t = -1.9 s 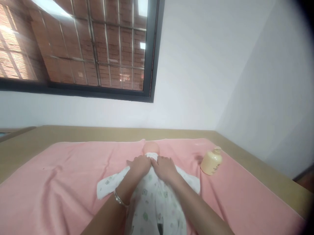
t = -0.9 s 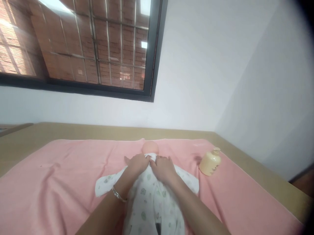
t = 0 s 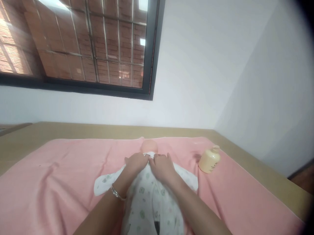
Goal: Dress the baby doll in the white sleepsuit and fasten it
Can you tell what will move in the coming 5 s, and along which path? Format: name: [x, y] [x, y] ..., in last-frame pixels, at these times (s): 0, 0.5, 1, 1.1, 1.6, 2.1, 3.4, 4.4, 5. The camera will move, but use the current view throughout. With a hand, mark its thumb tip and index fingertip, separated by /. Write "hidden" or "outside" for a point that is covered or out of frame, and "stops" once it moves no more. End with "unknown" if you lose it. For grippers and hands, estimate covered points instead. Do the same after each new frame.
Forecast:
baby doll in white patterned sleepsuit: [152, 190] [152, 189] [153, 189] [153, 189] [152, 191] [152, 190] [152, 187] [153, 181] [150, 167]
left hand: [147, 157]/[146, 162] [149, 154]/[145, 161] [150, 156]/[146, 161] [149, 156]/[146, 161] [150, 154]/[146, 161] [150, 154]/[146, 159] [150, 152]/[146, 159] [149, 148]/[146, 153] [193, 135]/[205, 144]
right hand: [151, 156]/[154, 161] [154, 156]/[156, 161] [154, 155]/[157, 162] [154, 155]/[157, 163] [154, 154]/[157, 162] [154, 154]/[156, 160] [156, 153]/[157, 158] [166, 149]/[164, 152] [208, 137]/[201, 136]

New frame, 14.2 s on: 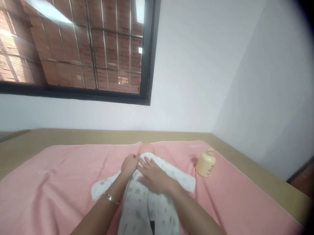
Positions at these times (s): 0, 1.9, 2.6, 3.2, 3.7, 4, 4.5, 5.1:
right hand: [142, 177]/[139, 163] [142, 174]/[141, 162] [141, 178]/[142, 163] [143, 173]/[138, 165] [150, 161]/[147, 156] [156, 157]/[156, 166] stops

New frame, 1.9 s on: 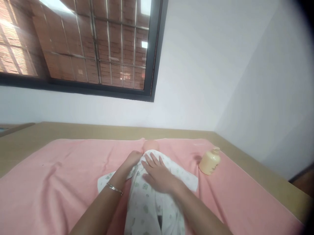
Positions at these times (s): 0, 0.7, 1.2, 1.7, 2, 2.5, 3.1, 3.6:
right hand: [147, 170]/[145, 158] [146, 174]/[146, 159] [148, 168]/[142, 160] [154, 157]/[150, 152] [159, 153]/[160, 162] stops

